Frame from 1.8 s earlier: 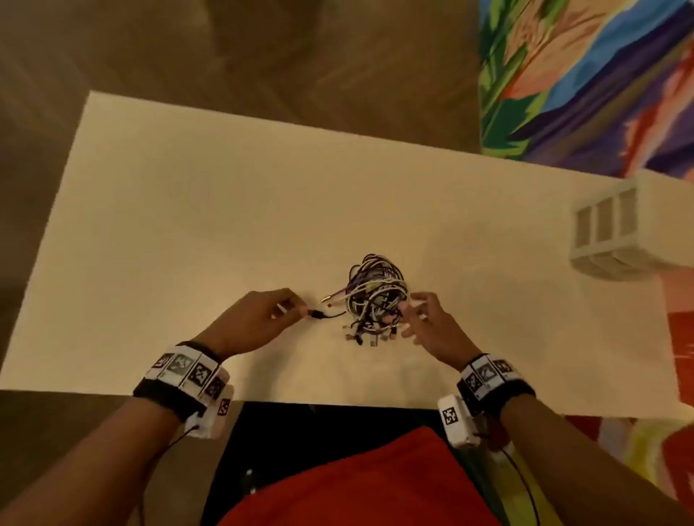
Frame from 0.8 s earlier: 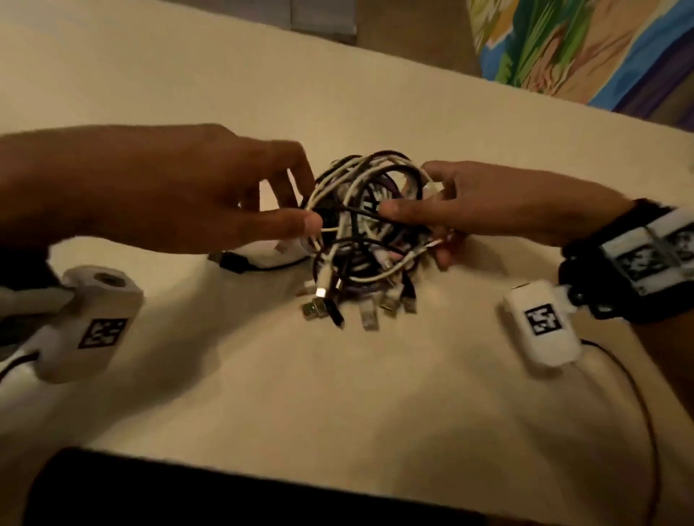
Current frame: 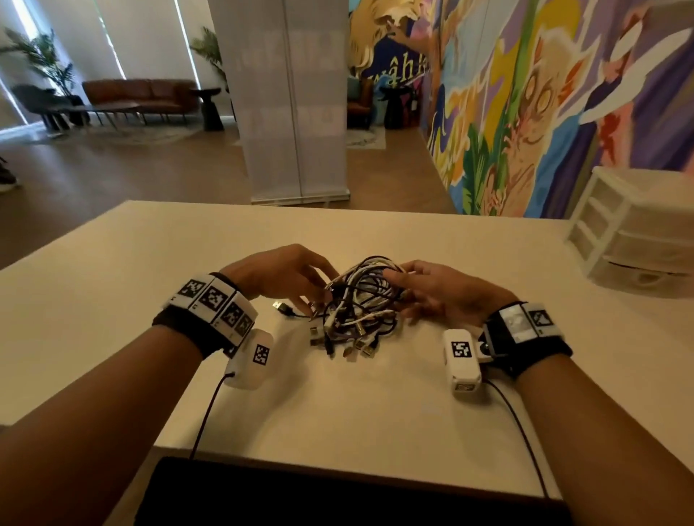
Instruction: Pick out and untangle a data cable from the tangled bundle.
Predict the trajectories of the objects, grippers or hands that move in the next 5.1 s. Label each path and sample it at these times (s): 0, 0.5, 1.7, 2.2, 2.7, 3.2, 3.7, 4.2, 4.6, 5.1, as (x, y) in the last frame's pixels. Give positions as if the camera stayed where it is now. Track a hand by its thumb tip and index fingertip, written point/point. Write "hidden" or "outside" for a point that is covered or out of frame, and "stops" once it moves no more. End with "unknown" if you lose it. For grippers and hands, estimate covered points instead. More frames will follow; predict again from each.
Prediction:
tangled bundle of cables: (361, 302) (406, 300) (408, 302) (380, 287) (374, 288) (362, 277) (352, 280) (378, 289) (382, 299) (390, 309)
purple braided cable: hidden hidden hidden (372, 226) hidden hidden hidden hidden (361, 255) (361, 255)
pale pink cable: hidden (346, 263) (346, 263) (343, 233) (350, 200) (323, 153) (285, 173) (370, 191) hidden hidden
left hand: (323, 296)/(336, 286) (355, 265)/(360, 273) (346, 303)/(350, 285) (344, 220)/(357, 219) (314, 192)/(314, 170) (287, 167)/(286, 145) (262, 161)/(258, 144) (382, 281)/(387, 249) (374, 322)/(391, 309) (362, 345)/(396, 335)
right hand: (385, 276)/(388, 280) (433, 263)/(427, 270) (423, 277)/(424, 273) (398, 264)/(401, 237) (413, 244)/(405, 230) (382, 199)/(388, 193) (362, 233)/(365, 225) (420, 189)/(420, 174) (402, 304)/(396, 294) (380, 271)/(378, 267)

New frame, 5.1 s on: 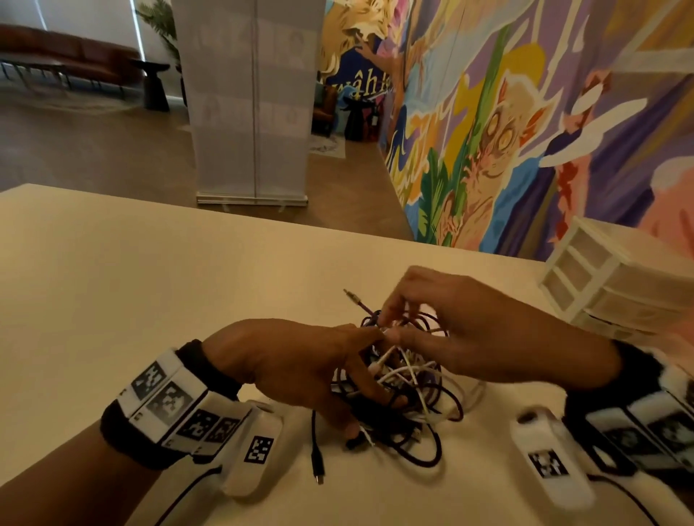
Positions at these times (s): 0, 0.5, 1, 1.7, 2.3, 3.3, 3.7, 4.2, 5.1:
tangled bundle of cables: (399, 385) (362, 317) (374, 323) (381, 350) (376, 344) (364, 337) (363, 342) (359, 348) (353, 351)
purple braided cable: (361, 305) (391, 279) (423, 251) (419, 160) (402, 244) (419, 150) (447, 110) (404, 181) (387, 239)
left hand: (357, 428)/(399, 413) (312, 307)/(332, 291) (338, 294)/(359, 270) (396, 234)/(414, 234) (380, 297)/(376, 289) (349, 298)/(355, 273) (376, 298)/(383, 264) (387, 301)/(393, 278) (356, 266)/(365, 256)
right hand: (387, 332)/(381, 324) (375, 278)/(383, 279) (479, 197)/(440, 181) outside (441, 209)/(426, 216) (502, 45)/(473, 85) outside (487, 145)/(458, 147) (367, 297)/(365, 297)

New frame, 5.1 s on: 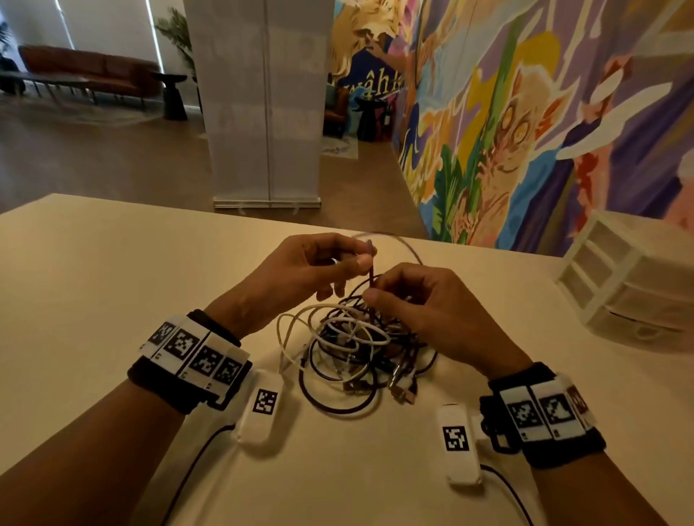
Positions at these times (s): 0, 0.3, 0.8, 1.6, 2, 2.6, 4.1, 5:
tangled bundle of cables: (356, 349) (362, 347) (365, 331) (360, 348) (348, 347) (359, 316) (363, 361) (363, 361)
purple braided cable: (390, 236) (392, 237) (414, 191) (379, 227) (386, 185) (445, 210) (426, 105) (512, 426)
left hand: (360, 264)/(369, 255) (359, 313)/(368, 285) (362, 297)/(372, 271) (367, 281)/(361, 274) (349, 255)/(348, 250) (357, 262)/(350, 232) (177, 51)/(208, 23) (242, 97)/(284, 119)
right hand: (371, 296)/(370, 295) (380, 260)/(382, 259) (435, 147)/(436, 150) (398, 199)/(393, 208) (368, 282)/(375, 275) (396, 251)/(392, 240) (459, 128)/(449, 143) (608, 305)/(574, 291)

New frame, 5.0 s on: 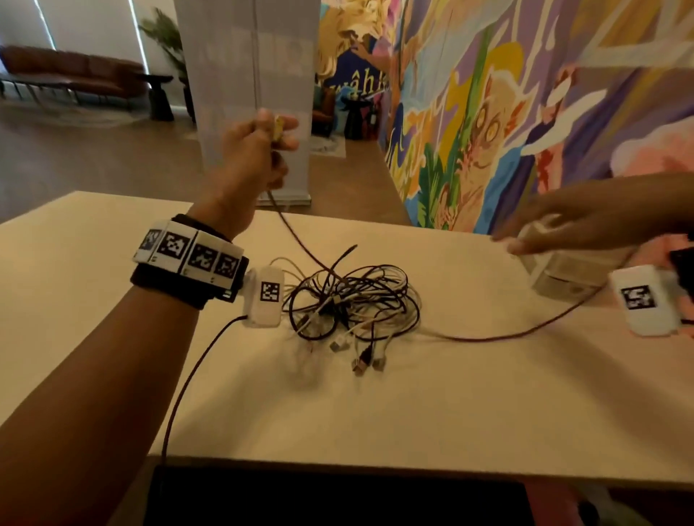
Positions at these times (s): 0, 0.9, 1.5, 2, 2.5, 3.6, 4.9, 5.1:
purple braided cable: (455, 338) (394, 383) (398, 384) (407, 375) (477, 309) (378, 364) (363, 362) (428, 336)
black USB cable: hidden (366, 354) (373, 333) (401, 204) (444, 131) (314, 198) (336, 167) (382, 131)
left hand: (265, 115)/(292, 129) (345, 219)/(349, 230) (365, 213)/(364, 227) (342, 205)/(348, 214) (331, 200)/(350, 208) (260, 195)/(262, 187) (198, 119)/(230, 124) (317, 97)/(330, 121)
right hand: (508, 248)/(497, 245) (377, 335)/(362, 335) (378, 313)/(368, 308) (416, 126)/(410, 127) outside (321, 175)/(326, 208) (370, 207)/(364, 220) (426, 92)/(415, 144)

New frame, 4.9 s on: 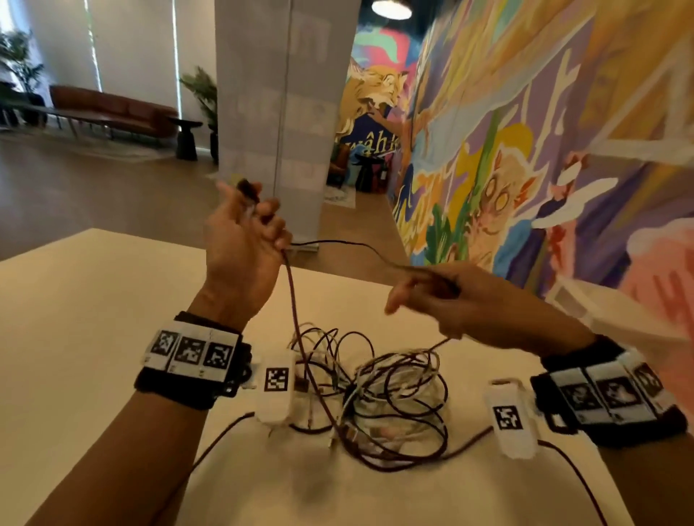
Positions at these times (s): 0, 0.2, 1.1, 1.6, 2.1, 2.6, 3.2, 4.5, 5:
tangled bundle of cables: (380, 401) (380, 401) (380, 401) (395, 380) (417, 405) (414, 394) (399, 394) (426, 387) (407, 418)
purple braided cable: (380, 467) (463, 454) (390, 470) (374, 499) (414, 514) (599, 423) (630, 460) (356, 470) (476, 491)
black USB cable: (369, 247) (422, 219) (419, 294) (413, 230) (483, 233) (448, 262) (462, 282) (464, 273) (428, 205)
left hand: (231, 186)/(263, 192) (357, 180)/(365, 200) (390, 294)/(385, 299) (328, 236)/(333, 250) (455, 348)/(456, 320) (415, 293)/(412, 302) (404, 288)/(394, 303) (392, 276)/(385, 290) (424, 319)/(426, 313)
right hand: (401, 293)/(393, 305) (470, 187)/(454, 233) (442, 283)/(431, 319) (462, 279)/(446, 277) (497, 272)/(466, 270) (459, 280)/(443, 294) (424, 301)/(418, 298) (482, 235)/(488, 210) (440, 246)/(451, 224)

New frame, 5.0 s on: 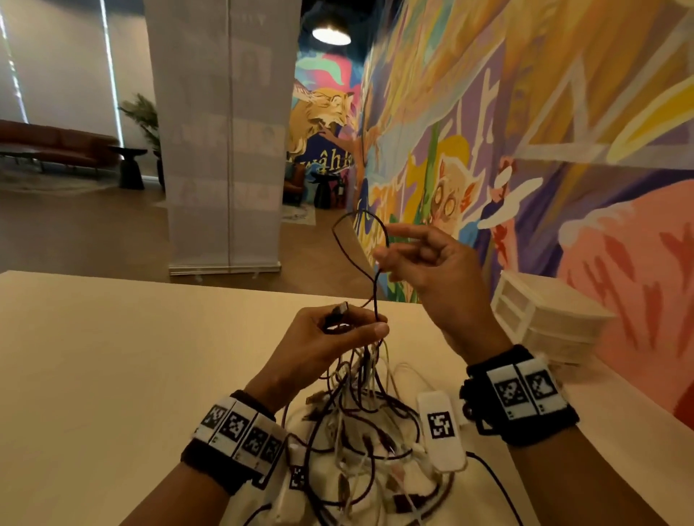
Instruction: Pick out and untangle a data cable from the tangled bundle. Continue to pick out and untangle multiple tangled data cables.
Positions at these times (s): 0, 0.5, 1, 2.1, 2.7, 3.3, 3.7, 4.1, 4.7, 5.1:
tangled bundle of cables: (363, 434) (357, 431) (379, 414) (369, 409) stops
purple braided cable: (439, 499) (553, 421) (325, 505) (355, 496) (431, 269) (457, 271) outside (423, 519) (349, 366) (329, 385)
black USB cable: (363, 215) (327, 274) (379, 245) (328, 277) (377, 254) (423, 278) outside (456, 505) (329, 361) (306, 389)
white data cable: hidden hidden hidden hidden hidden hidden hidden hidden (360, 302) (331, 344)
left hand: (374, 328)/(376, 322) (347, 299)/(350, 291) (372, 317)/(371, 304) (331, 167)/(358, 175) (81, 110)/(100, 106) (276, 220)/(285, 222) (347, 283)/(353, 287) (311, 257)/(320, 260) (315, 253)/(336, 259) (299, 269)/(329, 282)
right hand: (380, 254)/(389, 231) (369, 329)/(365, 318) (430, 230)/(431, 212) (297, 298)/(290, 294) (448, 262)/(448, 301) (614, 243)/(589, 259) (463, 409)/(445, 407) (460, 387)/(435, 387) (370, 251)/(356, 256) (319, 301)/(315, 321)

